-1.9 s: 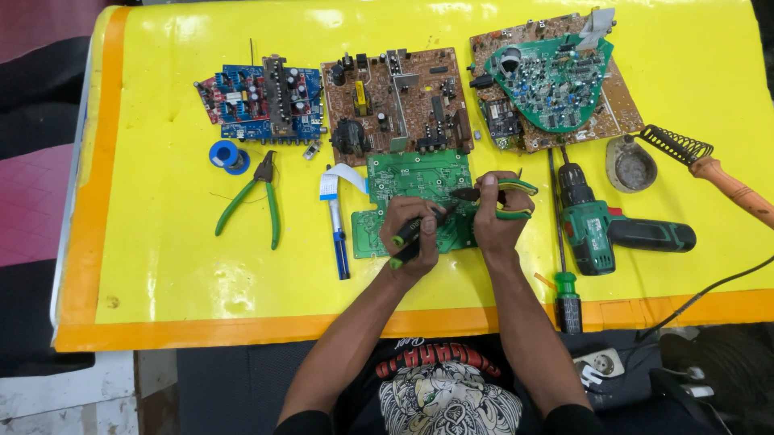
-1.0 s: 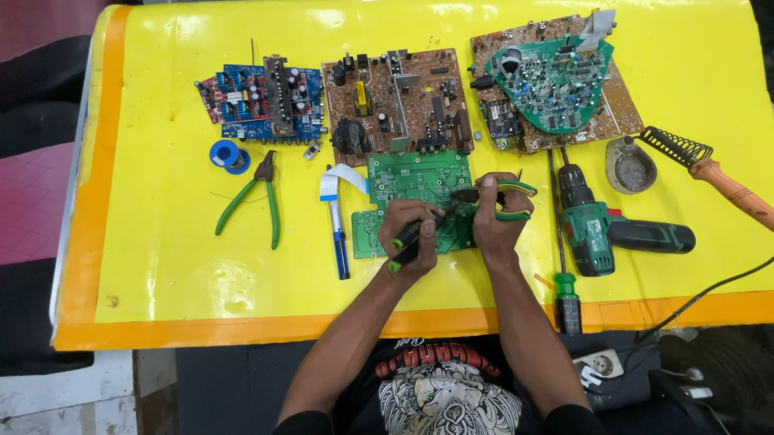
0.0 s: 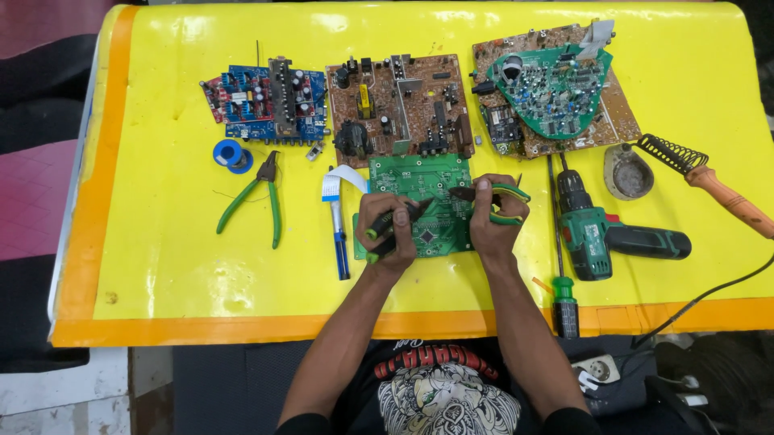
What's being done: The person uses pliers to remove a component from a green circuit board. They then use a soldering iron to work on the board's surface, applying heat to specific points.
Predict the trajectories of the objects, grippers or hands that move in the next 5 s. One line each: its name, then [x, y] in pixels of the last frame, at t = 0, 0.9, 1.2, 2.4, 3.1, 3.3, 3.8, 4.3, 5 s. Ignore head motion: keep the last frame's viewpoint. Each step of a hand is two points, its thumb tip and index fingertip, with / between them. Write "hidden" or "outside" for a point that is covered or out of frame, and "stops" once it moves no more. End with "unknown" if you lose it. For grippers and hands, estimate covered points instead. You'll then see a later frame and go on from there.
black-handled long-nose pliers: [393, 227] [378, 228] [373, 229] [370, 228] [371, 228] [368, 226] [374, 218] [379, 215] [352, 213]
green and yellow pliers: [490, 199] [473, 207] [469, 205] [458, 203] [459, 199] [458, 201] [468, 192] [475, 192] [485, 204]
left hand: [399, 209]/[404, 210] [383, 206]/[389, 206] [379, 206]/[386, 207] [376, 206]/[384, 207] [376, 205]/[384, 205] [372, 204]/[378, 203] [381, 195]/[385, 196] [387, 189]/[392, 191] [356, 187]/[366, 191]
right hand: [489, 181]/[476, 184] [464, 187]/[456, 194] [460, 185]/[452, 191] [448, 183]/[443, 187] [446, 183]/[445, 184] [441, 184]/[441, 185] [458, 181]/[456, 175] [465, 179]/[461, 175] [477, 188]/[469, 192]

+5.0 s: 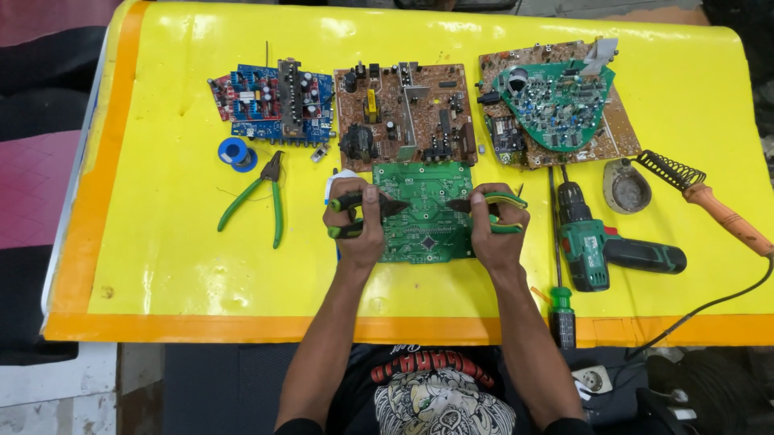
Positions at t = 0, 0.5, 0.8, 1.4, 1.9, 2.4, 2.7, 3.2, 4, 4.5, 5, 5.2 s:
black-handled long-nose pliers: [358, 214] [345, 239] [358, 246] [340, 243] [345, 236] [345, 229] [346, 228] [345, 227] [347, 226] [350, 228] [342, 240] [337, 249]
green and yellow pliers: [489, 210] [485, 232] [478, 237] [452, 221] [438, 214] [434, 200] [433, 200] [429, 202] [428, 200] [431, 201] [437, 205] [442, 216]
left hand: [363, 188]/[372, 193] [349, 219]/[358, 224] [368, 226]/[373, 231] [343, 222]/[350, 227] [347, 218]/[352, 221] [344, 209]/[348, 212] [343, 210]/[347, 211] [348, 207]/[349, 211] [347, 209]/[349, 209] [352, 208]/[351, 211] [347, 220]/[352, 224] [342, 229]/[347, 233]
right hand: [481, 194]/[473, 198] [475, 216]/[466, 218] [467, 221]/[459, 221] [440, 207]/[435, 207] [423, 199]/[418, 198] [418, 186]/[414, 188] [418, 185]/[414, 187] [412, 189]/[409, 191] [413, 184]/[410, 183] [417, 185]/[413, 186] [422, 190]/[417, 190] [424, 202]/[420, 205]

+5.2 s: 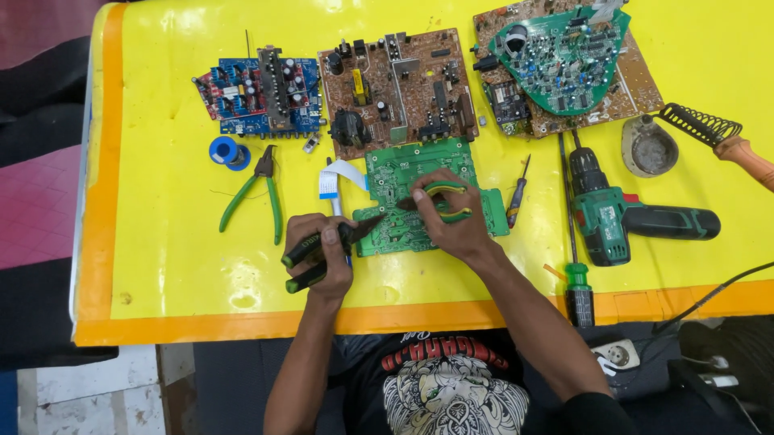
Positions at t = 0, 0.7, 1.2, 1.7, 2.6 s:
black-handled long-nose pliers: [327, 248] [324, 259] [277, 270] [286, 253] [297, 229]
green and yellow pliers: [437, 202] [446, 224] [543, 198] [542, 212] [551, 209]
left hand: [330, 227]/[336, 230] [329, 238]/[333, 243] [288, 260]/[285, 265] [311, 260]/[292, 246] [276, 264]/[292, 220]
right hand: [417, 189]/[413, 192] [428, 209]/[424, 210] [545, 188]/[531, 176] [579, 212]/[529, 204] [618, 193]/[606, 176]

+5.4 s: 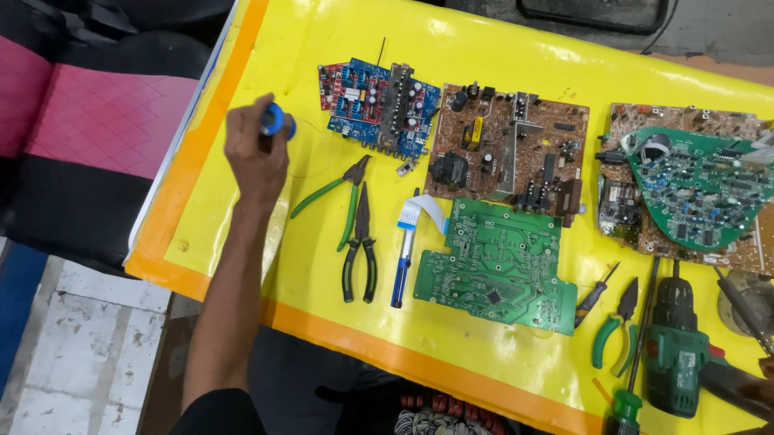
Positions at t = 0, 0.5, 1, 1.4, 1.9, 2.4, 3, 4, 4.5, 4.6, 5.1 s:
blue solder wire spool: [276, 121] [376, 199] [384, 207] stops
orange-handled soldering iron: hidden [764, 382] [730, 388] [692, 396] [616, 304] [576, 286] [534, 283] [539, 283] [539, 281] [541, 282] [753, 332]
left hand: [288, 117]/[272, 99] [390, 208]/[378, 183] [364, 250]/[356, 214] [368, 237]/[376, 229] [448, 247]/[459, 243] [496, 264]/[505, 261] [501, 270]/[511, 271] [492, 271]/[499, 269] [496, 270]/[501, 270] [497, 270]/[501, 270] [485, 259]/[485, 258]

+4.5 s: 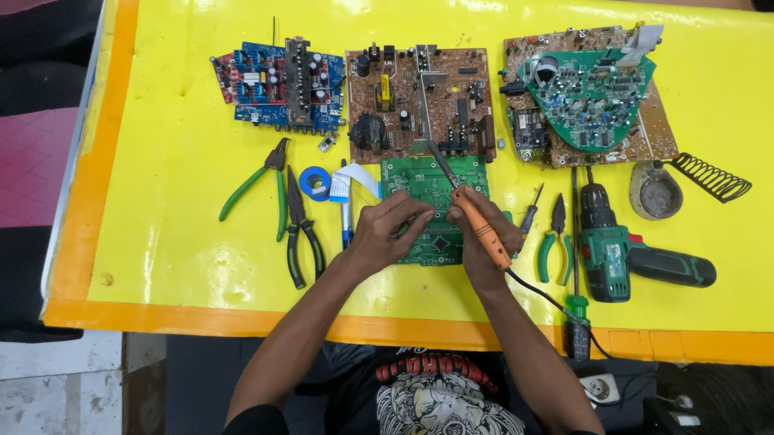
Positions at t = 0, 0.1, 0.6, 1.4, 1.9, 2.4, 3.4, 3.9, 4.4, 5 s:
orange-handled soldering iron: [470, 210] [471, 210] [636, 188] [530, 198] [515, 217] [508, 217] [510, 219] [507, 220] stops
left hand: [431, 211]/[435, 210] [431, 211]/[435, 210] [419, 205]/[419, 204] stops
right hand: [449, 207]/[468, 185] [453, 206]/[470, 185] [626, 173]/[631, 157] [521, 188]/[512, 182] [506, 207]/[500, 200] [494, 208]/[496, 202] [497, 208]/[498, 203] [495, 209]/[496, 205] stops

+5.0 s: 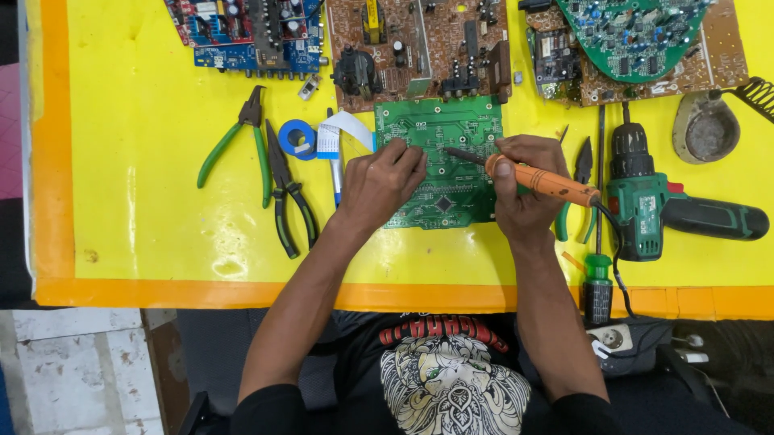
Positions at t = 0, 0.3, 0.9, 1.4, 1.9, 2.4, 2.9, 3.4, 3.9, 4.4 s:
right hand: [504, 158]/[504, 152] [501, 159]/[503, 153] [495, 161]/[496, 155] [519, 152]/[514, 148] [516, 155]/[512, 151] [511, 156]/[507, 154] stops

